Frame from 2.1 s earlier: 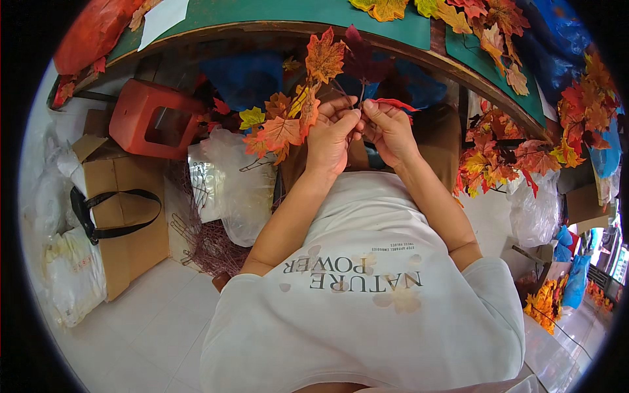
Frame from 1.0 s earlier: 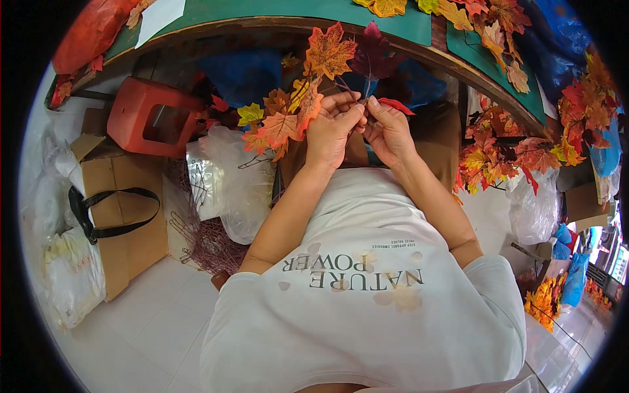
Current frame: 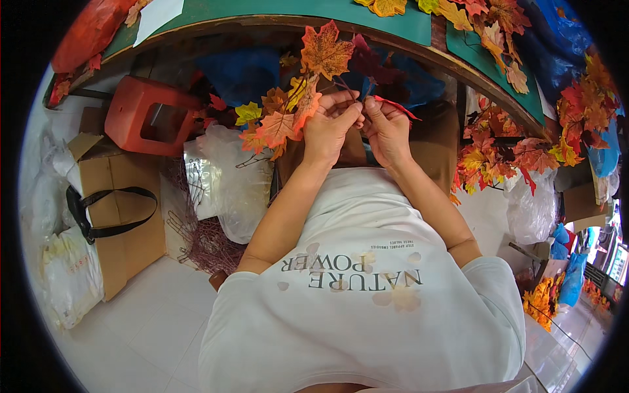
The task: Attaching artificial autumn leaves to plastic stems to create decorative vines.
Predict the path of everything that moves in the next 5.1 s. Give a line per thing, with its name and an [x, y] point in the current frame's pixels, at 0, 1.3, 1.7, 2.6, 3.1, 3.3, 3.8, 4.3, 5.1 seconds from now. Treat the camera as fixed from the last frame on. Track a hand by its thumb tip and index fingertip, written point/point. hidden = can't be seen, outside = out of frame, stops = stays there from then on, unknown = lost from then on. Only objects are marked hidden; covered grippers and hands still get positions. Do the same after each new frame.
artificial autumn leaf vine: [291, 108] [266, 98] [269, 83] [259, 98] [264, 89] [262, 92] [261, 86] [264, 97] [265, 99]
red and purple leaf sprig: [377, 84] [303, 60] [302, 42] [277, 68] [281, 49] [279, 52] [283, 51] [274, 68] [279, 70]
yellow-green leaf sprig: hidden outside outside outside outside outside outside [350, 50] [357, 54]
left hand: [359, 106]/[355, 94] [330, 96]/[331, 93] [323, 88]/[340, 86] [313, 91]/[317, 81] [322, 86]/[327, 79] [323, 86]/[326, 77] [326, 88]/[326, 75] [338, 91]/[334, 78] [340, 94]/[337, 81]
right hand: [372, 101]/[365, 104] [351, 112]/[344, 90] [349, 122]/[337, 107] outside outside outside outside [355, 76]/[355, 75] [354, 84]/[359, 83]

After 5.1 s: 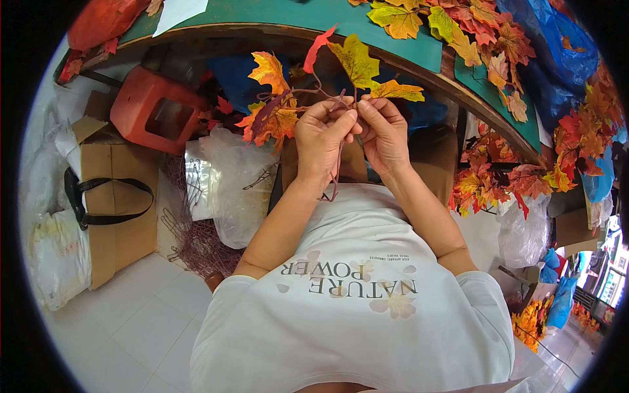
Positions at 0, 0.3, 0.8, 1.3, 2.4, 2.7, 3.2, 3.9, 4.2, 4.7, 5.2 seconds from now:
artificial autumn leaf vine: [280, 110] [276, 110] [267, 104] [300, 101] [297, 91] [294, 96] [297, 99] [302, 100] [298, 102] [302, 99] [288, 91]
red and purple leaf sprig: [297, 84] [291, 77] [259, 70] hidden hidden hidden hidden hidden hidden hidden hidden
yellow-green leaf sprig: [371, 77] [360, 74] [306, 64] [314, 110] [297, 103] [289, 106] [293, 114] [288, 114] [284, 117] [288, 116] [292, 79]
salmon and orange leaf sprig: hidden hidden hidden hidden [467, 4] outside outside [379, 93] [371, 96] [373, 104] [356, 84]
left hand: [352, 113]/[350, 101] [346, 106]/[344, 95] [311, 90]/[317, 84] [348, 112]/[350, 105] [353, 113]/[359, 98] [344, 114]/[349, 100] [354, 116]/[356, 103] [367, 122]/[361, 101] [366, 124]/[359, 102] [362, 117]/[358, 101] [347, 113]/[348, 99]
right hand: [366, 105]/[370, 104] [360, 108]/[356, 98] [354, 122]/[341, 126] [360, 113]/[363, 100] outside outside outside [385, 109]/[387, 103] [378, 114]/[380, 106] [372, 115]/[372, 110] [574, 337]/[579, 335]

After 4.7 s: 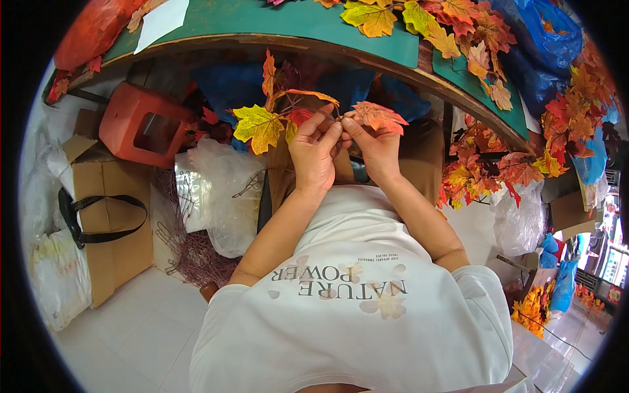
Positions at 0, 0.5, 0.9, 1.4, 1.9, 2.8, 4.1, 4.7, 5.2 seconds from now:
artificial autumn leaf vine: [278, 110] [265, 103] [250, 109] [256, 83] [260, 89] [274, 112] [281, 111] stops
yellow-green leaf sprig: [265, 128] [269, 90] [253, 90] [256, 87] [259, 84] [269, 104] [277, 106] stops
salmon and orange leaf sprig: [349, 108] [330, 90] [290, 79] [248, 64] [281, 60] [296, 61] [303, 62] stops
red and purple leaf sprig: outside outside outside outside outside [339, 108] [338, 103] [340, 105] [347, 109]
left hand: [339, 123]/[334, 107] [324, 120]/[324, 106] [296, 110]/[298, 101] [271, 98]/[276, 93] [295, 105]/[298, 100] [329, 123]/[329, 114] stops
right hand: [348, 120]/[348, 114] [577, 323]/[581, 321] unknown

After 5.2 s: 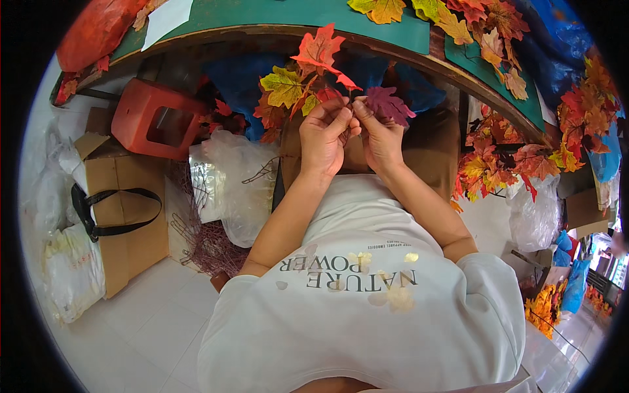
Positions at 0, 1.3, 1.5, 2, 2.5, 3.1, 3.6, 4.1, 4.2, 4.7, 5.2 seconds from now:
artificial autumn leaf vine: [295, 96] [267, 74] [281, 88] [297, 80] [294, 94] [304, 82] [306, 88] [306, 87] [305, 88] [296, 93] [297, 94]
yellow-green leaf sprig: [290, 91] [246, 93] [277, 90] [285, 92] [287, 116] [287, 100] [285, 104] [286, 100] [284, 100] [279, 109] [280, 107]
salmon and orange leaf sprig: [317, 49] [247, 19] [284, 40] [285, 45] [261, 74] [302, 45] [299, 51] [311, 50] [313, 46] [302, 48] [306, 47]
red and purple leaf sprig: [362, 93] [304, 51] [311, 70] [327, 57] [301, 72] [332, 64] [329, 68] [333, 77] [335, 74] [330, 69] [331, 70]
orange-yellow leaf sprig: hidden hidden hidden hidden [507, 46] [496, 49] [514, 44] [537, 77] [496, 91] [382, 100] [380, 103]
left hand: [347, 109]/[347, 99] [314, 92]/[306, 75] [328, 98]/[321, 85] [346, 105]/[356, 98] [345, 123]/[353, 111] [355, 118]/[360, 104] [355, 123]/[357, 107] [357, 122]/[353, 106] [360, 121]/[355, 106] stops
right hand: [359, 105]/[362, 99] [365, 128]/[347, 105] [363, 122]/[350, 103] [368, 117]/[358, 126] [371, 122]/[363, 135] [510, 60]/[511, 59] [530, 48]/[530, 47] [528, 74]/[526, 66] [490, 91]/[487, 79] [378, 106]/[376, 101] [375, 110]/[373, 104]

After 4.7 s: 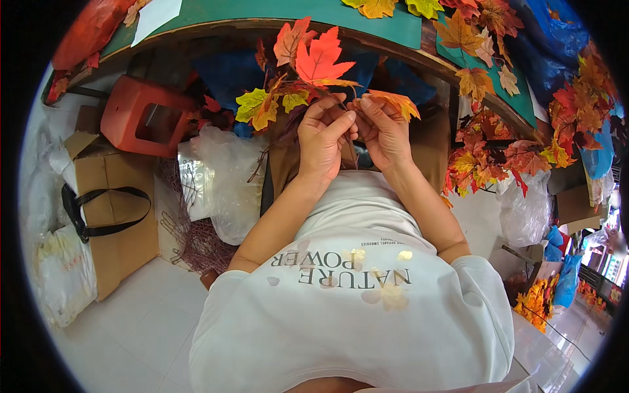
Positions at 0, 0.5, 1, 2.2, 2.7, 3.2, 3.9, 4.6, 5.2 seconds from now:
artificial autumn leaf vine: [285, 88] [286, 89] [288, 89] [291, 88] [290, 90] [301, 77] [288, 71] [262, 73] [275, 89]
salmon and orange leaf sprig: [292, 42] [296, 42] [298, 42] [307, 42] [304, 41] [288, 44] [289, 33] [239, 39] [248, 71]
red and purple leaf sprig: [319, 64] [321, 65] [320, 67] [323, 66] [323, 68] [314, 60] [317, 50] [271, 51] [294, 68]
orange-yellow leaf sprig: [371, 95] [370, 98] [365, 100] [370, 100] [364, 106] [325, 98] [298, 75] [238, 91] [276, 120]
amber brown leaf sprig: [468, 57] [468, 57] [468, 57] [468, 57] [468, 57] [468, 57] outside hidden hidden
left hand: [351, 114]/[342, 96] [351, 115]/[341, 98] [349, 113]/[340, 97] [352, 114]/[344, 99] [349, 115]/[342, 99] [324, 105]/[322, 94] [306, 90]/[309, 79] [272, 84]/[269, 67] [332, 100]/[342, 92]
right hand: [368, 101]/[366, 96] [365, 105]/[363, 99] [360, 106]/[357, 101] [366, 105]/[362, 102] [361, 111]/[358, 106] [375, 109]/[376, 97] outside [330, 112]/[322, 103] [342, 101]/[344, 87]

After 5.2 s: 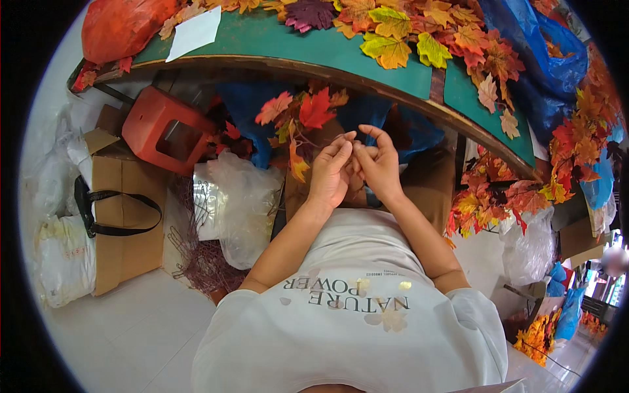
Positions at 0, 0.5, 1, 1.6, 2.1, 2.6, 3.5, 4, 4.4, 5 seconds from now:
artificial autumn leaf vine: [298, 128] [290, 122] [301, 118] [301, 126] [311, 133] [320, 130] [305, 127] stops
salmon and orange leaf sprig: [274, 108] [264, 103] [286, 92] [293, 97] hidden hidden hidden hidden hidden hidden
red and purple leaf sprig: [316, 110] [308, 106] [321, 106] [325, 112] [341, 123] [345, 129] [330, 123] stops
orange-yellow leaf sprig: [297, 157] [284, 152] [297, 148] [302, 156] [332, 152] [344, 149] [299, 159] stops
orange-red leaf sprig: hidden [469, 33] [465, 35] [458, 28] [482, 38] [512, 21] [371, 132] [384, 133] [369, 134] [370, 135]
left hand: [348, 143]/[357, 137] [339, 139]/[344, 134] [353, 148]/[360, 138] [360, 155]/[367, 145] [388, 172]/[395, 167] [392, 180]/[398, 172] [364, 154]/[364, 142] stops
right hand: [357, 144]/[359, 132] [403, 63]/[402, 58] [464, 45]/[466, 23] [455, 24]/[451, 21] [478, 17]/[481, 15] [518, 31]/[512, 30] [377, 143]/[378, 136] [383, 143]/[386, 136] [378, 147]/[377, 142] [377, 150]/[376, 144]

